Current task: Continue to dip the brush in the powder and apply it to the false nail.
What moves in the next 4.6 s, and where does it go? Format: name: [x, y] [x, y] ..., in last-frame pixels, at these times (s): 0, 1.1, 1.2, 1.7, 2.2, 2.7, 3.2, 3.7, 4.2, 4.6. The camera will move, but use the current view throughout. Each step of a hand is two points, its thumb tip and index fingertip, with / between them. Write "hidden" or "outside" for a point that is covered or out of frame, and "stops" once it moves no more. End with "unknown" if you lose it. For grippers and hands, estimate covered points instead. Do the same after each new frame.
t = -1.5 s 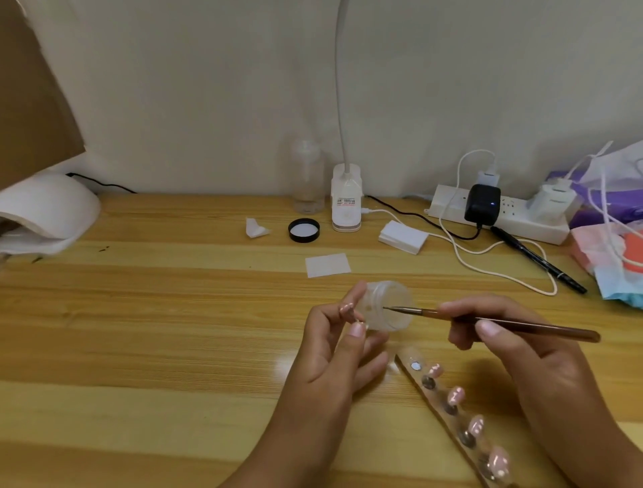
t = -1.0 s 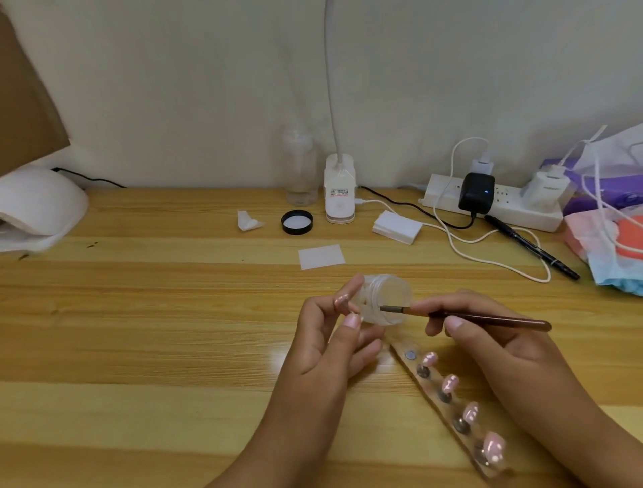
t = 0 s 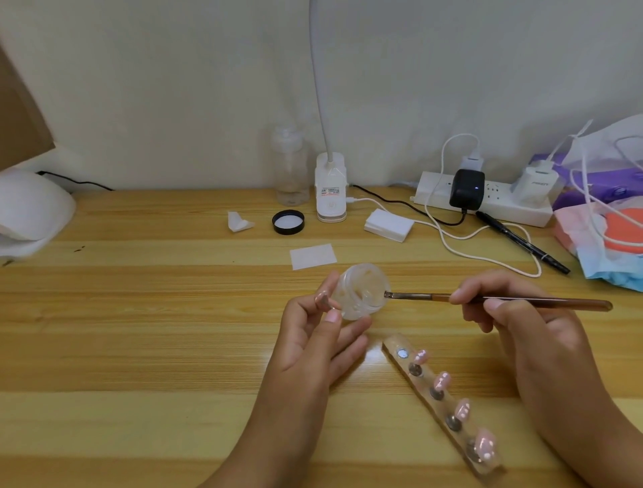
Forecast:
brown-handled nail brush: [498, 300] [494, 316] [496, 310] [502, 271] [492, 278] [506, 287] [507, 295] [503, 306] [504, 307] [510, 309]
small translucent jar: [362, 291] [355, 288] [354, 285] [340, 280] stops
pink false nail on metal peg: [321, 299] [316, 298] [318, 295] [360, 320] [372, 316] [377, 316] [382, 322] stops
left hand: [333, 310]/[346, 308] [332, 302]/[339, 306] [327, 295]/[338, 302] [376, 340]/[379, 331] [376, 345]/[374, 330] [387, 341]/[383, 330] [385, 340]/[389, 327] [383, 337]/[388, 331] stops
right hand: [483, 304]/[449, 303] [464, 325]/[446, 314] [476, 316]/[458, 305] [482, 284]/[465, 263] [481, 274]/[475, 281] [478, 301]/[464, 296] [473, 314]/[458, 301] [480, 315]/[457, 309] [485, 312]/[463, 306] [488, 314]/[468, 302]

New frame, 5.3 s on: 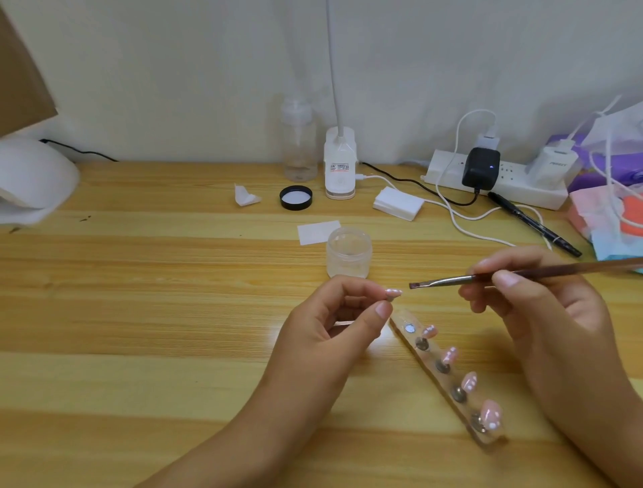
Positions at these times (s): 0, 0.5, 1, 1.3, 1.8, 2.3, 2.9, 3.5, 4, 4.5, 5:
brown-handled nail brush: [528, 273] [513, 260] [509, 268] [516, 266] [513, 271] [526, 264] [526, 264] [519, 265] [516, 267] [516, 267] [516, 261]
pink false nail on metal peg: [392, 294] [399, 299] [405, 307] [405, 307] [409, 314] [416, 324] [411, 315] [408, 310] stops
left hand: [389, 306]/[396, 300] [400, 315]/[405, 308] [405, 320]/[407, 315] [406, 320]/[408, 317] [410, 329]/[411, 323] [414, 335]/[421, 326] [408, 324]/[410, 317] [409, 326]/[410, 320] [408, 326]/[407, 320] stops
right hand: [496, 280]/[479, 276] [518, 264]/[479, 264] [492, 273]/[466, 272] [499, 274]/[476, 272] [496, 279]/[472, 278] [494, 265]/[490, 275] [499, 269]/[487, 278] [486, 263]/[484, 275] [480, 263]/[479, 277] [478, 264]/[476, 275] [493, 268]/[471, 268]

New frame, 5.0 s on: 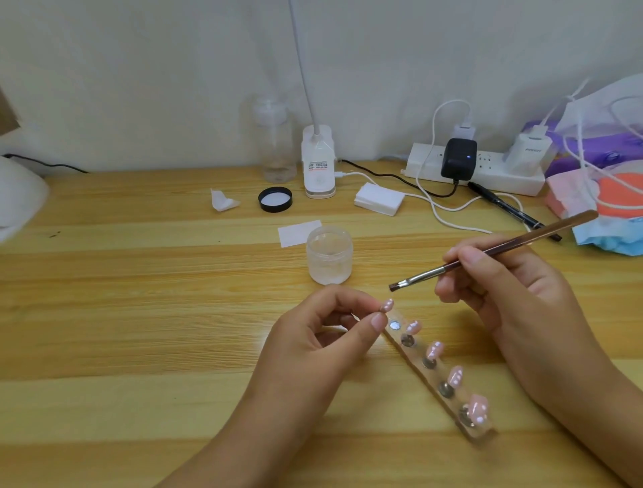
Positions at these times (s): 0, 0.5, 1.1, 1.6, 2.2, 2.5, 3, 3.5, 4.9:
brown-handled nail brush: [493, 251] [505, 245] [505, 247] [507, 246] [513, 244] [511, 249] [501, 262] [506, 259] [496, 258]
pink false nail on metal peg: [388, 306] [391, 309] [411, 309] [424, 306] stops
pink false nail on metal peg: [412, 332] [412, 332] [412, 332] [429, 321] [406, 321] [406, 321] [408, 322] [408, 324] [411, 338]
left hand: [389, 322]/[387, 313] [397, 315]/[399, 308] [421, 315]/[402, 313] [447, 336]/[421, 322] [398, 337]/[403, 327] [401, 339]/[410, 332] [403, 341]/[412, 333] [414, 340]/[418, 340] [416, 351]/[418, 348]
right hand: [472, 259]/[450, 260] [487, 249]/[464, 252] [487, 247]/[458, 248] [492, 246]/[463, 249] [488, 243]/[470, 245] [489, 249]/[480, 257] [473, 267]/[468, 280] [471, 266]/[463, 275] [467, 267]/[471, 257]

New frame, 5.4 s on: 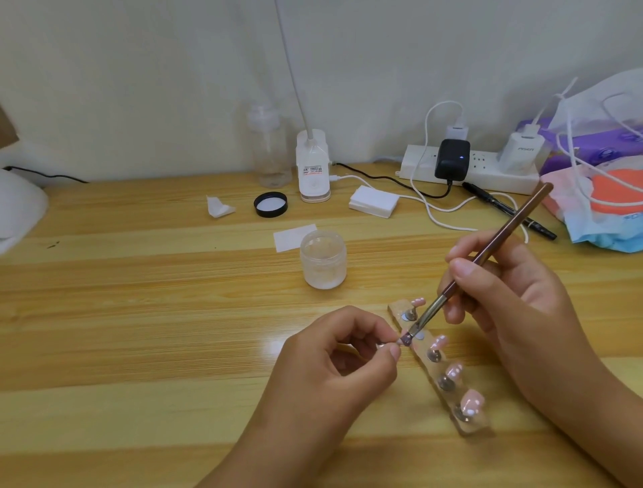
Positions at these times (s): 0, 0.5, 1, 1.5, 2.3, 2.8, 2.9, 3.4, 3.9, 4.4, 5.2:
brown-handled nail brush: [478, 263] [480, 266] [497, 245] [480, 260] [478, 261] [487, 250] [491, 250] [496, 249] [495, 248] [506, 241] [508, 241]
pink false nail on metal peg: [404, 341] [403, 341] [403, 328] [395, 325] [393, 326] [393, 321] [394, 319] [393, 320] [393, 321] [399, 305] [422, 321]
left hand: [405, 352]/[407, 349] [405, 353]/[408, 348] [409, 339]/[408, 337] [401, 342]/[404, 334] [400, 343]/[402, 340] [398, 342]/[401, 336] [399, 342]/[402, 335] [401, 340]/[401, 334] [399, 344]/[402, 334] [426, 324]/[407, 316] [456, 359]/[446, 342]
right hand: [446, 271]/[455, 261] [458, 272]/[457, 270] [466, 242]/[479, 246] [455, 265]/[461, 264] [445, 265]/[458, 267] [467, 260]/[465, 256] [459, 249]/[473, 254] [462, 260]/[460, 254] [456, 255]/[459, 244] [478, 235]/[485, 232] [482, 230]/[486, 229]

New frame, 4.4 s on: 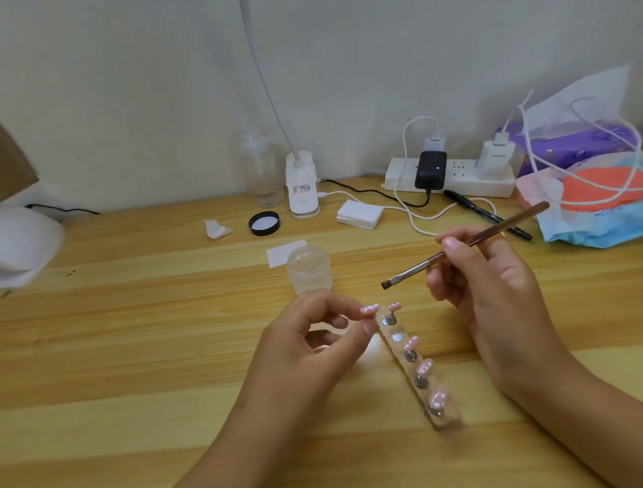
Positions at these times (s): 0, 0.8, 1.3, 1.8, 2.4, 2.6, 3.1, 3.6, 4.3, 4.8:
brown-handled nail brush: [465, 246] [468, 245] [469, 245] [473, 240] [439, 250] [447, 251] [439, 264] [436, 266] [453, 250] [421, 255]
small translucent jar: [309, 271] [309, 271] [309, 271] [309, 271] [309, 271] [308, 270] [347, 276] [336, 272] [326, 273] [324, 274]
pink false nail on metal peg: [370, 310] [399, 323] stops
pink false nail on metal peg: [411, 347] [411, 347] [400, 337] [282, 274] [259, 273] [273, 275] [308, 282] [297, 278] stops
left hand: [391, 325]/[375, 319] [422, 356]/[417, 342] [414, 345]/[403, 351] [273, 282]/[270, 264] [264, 268]/[276, 263] [279, 273]/[292, 266] [318, 293]/[329, 286] [305, 284]/[320, 280] stops
right hand: [443, 241]/[444, 238] [446, 237]/[446, 236] [451, 237]/[447, 236] [459, 241]/[429, 239] [445, 245]/[422, 242] [451, 252]/[423, 250] [413, 269]/[390, 266] [419, 272]/[394, 276] [436, 249]/[419, 248] [413, 255]/[394, 249]

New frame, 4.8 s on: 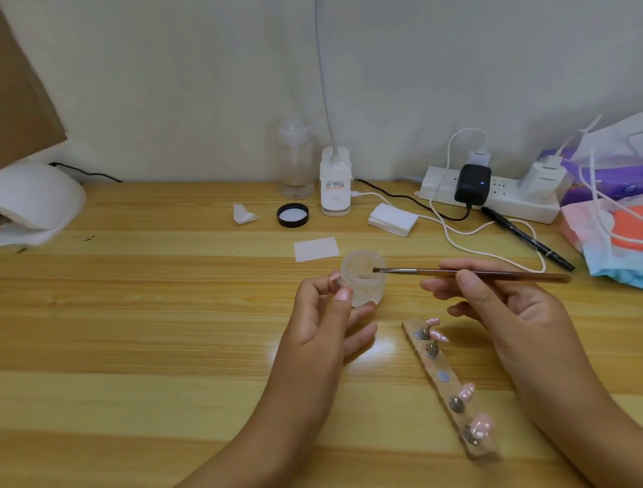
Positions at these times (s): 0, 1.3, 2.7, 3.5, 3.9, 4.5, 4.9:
brown-handled nail brush: [472, 274] [506, 286] [498, 281] [501, 280] [500, 286] [506, 282] [507, 274]
pink false nail on metal peg: [335, 280] [401, 323] [398, 311] [389, 303] [390, 307] [392, 308] [404, 317]
left hand: [343, 286]/[357, 282] [402, 334]/[408, 335] [398, 322]/[413, 318] [396, 321]/[404, 308] [395, 323]/[396, 323] [392, 321]/[396, 324] [403, 328]/[409, 320]
right hand: [464, 272]/[441, 262] [489, 285]/[487, 288] [479, 269]/[483, 277] [495, 274]/[482, 273] [489, 285]/[475, 288] [481, 281]/[460, 282] [502, 274]/[485, 274]

